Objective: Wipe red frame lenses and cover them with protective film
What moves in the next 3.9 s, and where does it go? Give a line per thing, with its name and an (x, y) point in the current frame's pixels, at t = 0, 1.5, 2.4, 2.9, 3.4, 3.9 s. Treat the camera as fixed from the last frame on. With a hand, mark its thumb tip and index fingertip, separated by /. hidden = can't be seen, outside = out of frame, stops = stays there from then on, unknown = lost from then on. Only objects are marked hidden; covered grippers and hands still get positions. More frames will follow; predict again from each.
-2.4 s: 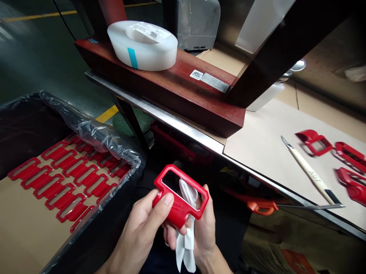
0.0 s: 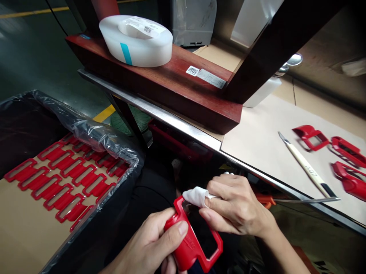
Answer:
red plastic frame with clear lens: (192, 239) (181, 192) (181, 185) stops
white wiping cloth: (197, 196) (235, 202) (203, 234) (201, 236) stops
left hand: (190, 217)/(191, 246) (173, 193)/(186, 213) (178, 191)/(188, 201) (181, 192)/(191, 203) (181, 191)/(191, 204) (183, 194)/(192, 207)
right hand: (201, 211)/(206, 213) (239, 215)/(221, 194) (214, 196)/(204, 218) (210, 192)/(203, 217) (209, 190)/(204, 215) (209, 188)/(202, 214)

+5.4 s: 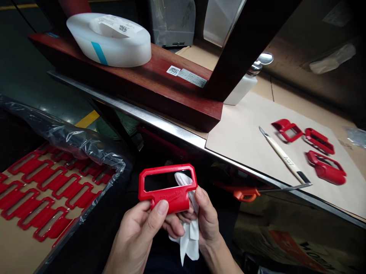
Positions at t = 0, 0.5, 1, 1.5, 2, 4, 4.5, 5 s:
red plastic frame with clear lens: (168, 187) (170, 192) (172, 195) (172, 194) (170, 194) hidden hidden hidden
left hand: (171, 199)/(178, 215) (175, 202)/(183, 218) (175, 204)/(182, 223) (173, 204)/(181, 214) (174, 204)/(180, 218) unknown
right hand: (196, 188)/(191, 208) (200, 194)/(190, 205) (201, 199)/(192, 203) (199, 198)/(187, 201) (199, 199)/(188, 202) unknown

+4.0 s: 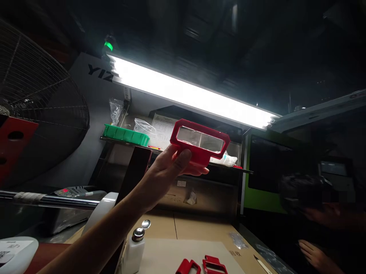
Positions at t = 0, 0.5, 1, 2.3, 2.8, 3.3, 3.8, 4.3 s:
red plastic frame with clear lens: (198, 145) (195, 141) (186, 144) (191, 149) (189, 151) (185, 153) stops
white wiping cloth: hidden hidden hidden (206, 191) (195, 198) (185, 200) (177, 202) (176, 203)
left hand: (195, 150)/(202, 153) (188, 146)/(197, 152) (181, 148)/(189, 155) (181, 155)/(194, 162) (179, 157)/(190, 166) (175, 157)/(182, 168) (172, 161)/(186, 165) (170, 160)/(185, 161)

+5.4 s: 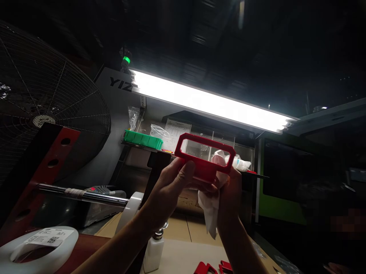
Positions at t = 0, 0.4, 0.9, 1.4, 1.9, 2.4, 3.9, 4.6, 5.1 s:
red plastic frame with clear lens: (204, 158) (204, 159) (202, 160) (200, 161) (201, 162) (200, 163) (198, 165) (196, 161) (197, 161)
white wiping cloth: (210, 204) (210, 204) (209, 206) (208, 210) (207, 208) (206, 210) (204, 213) stops
left hand: (197, 161)/(208, 166) (197, 162)/(208, 168) (193, 165)/(204, 165) (191, 164)/(203, 165) (192, 167)/(203, 161) (192, 168)/(204, 163) (189, 167)/(201, 168) (192, 165)/(196, 169) (193, 166)/(199, 169)
right hand: (225, 162)/(218, 185) (219, 156)/(216, 177) (223, 158)/(218, 181) (226, 161)/(215, 176) (215, 160)/(210, 177) (218, 160)/(214, 185) (220, 166)/(212, 190) (222, 168)/(216, 197) (223, 167)/(215, 196)

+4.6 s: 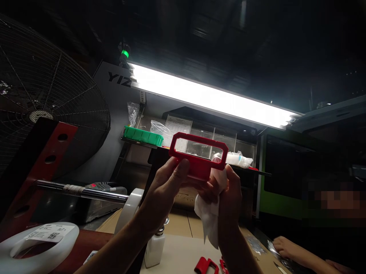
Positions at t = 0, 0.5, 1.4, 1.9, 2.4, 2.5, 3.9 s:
red plastic frame with clear lens: (198, 156) (199, 156) (211, 163) (214, 164) (211, 164) stops
white wiping cloth: (209, 209) (208, 210) hidden hidden (221, 208) (218, 207) (216, 203)
left hand: (194, 160)/(198, 164) (195, 160)/(201, 164) (207, 168)/(218, 167) (207, 168)/(220, 168) (202, 165)/(216, 168) (202, 165)/(216, 171) (203, 166)/(216, 165)

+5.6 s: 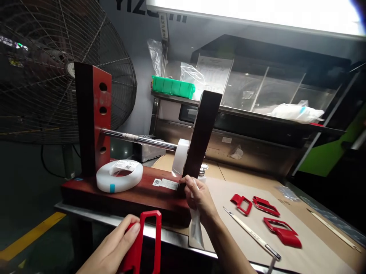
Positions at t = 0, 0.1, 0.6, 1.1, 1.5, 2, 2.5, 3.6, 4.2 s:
red plastic frame with clear lens: hidden (146, 239) (157, 206) (177, 201) (177, 199) stops
white wiping cloth: (196, 222) (193, 220) (192, 240) (200, 243) (199, 238) (198, 236) (199, 237) hidden (253, 228)
craft knife with cream handle: (252, 233) (252, 233) (252, 233) (252, 233) (252, 233) (252, 233) (252, 233) (252, 233) (246, 225)
strip of clear protective film: (178, 166) (178, 165) (176, 180) (181, 193) (179, 193) stops
right hand: (186, 175)/(181, 184) (183, 173)/(178, 182) (178, 195)/(181, 206) (184, 216)/(186, 231) (183, 217)/(185, 231) (182, 217)/(185, 233) (183, 217)/(186, 233) (206, 218)/(194, 203) (247, 224)/(249, 227)

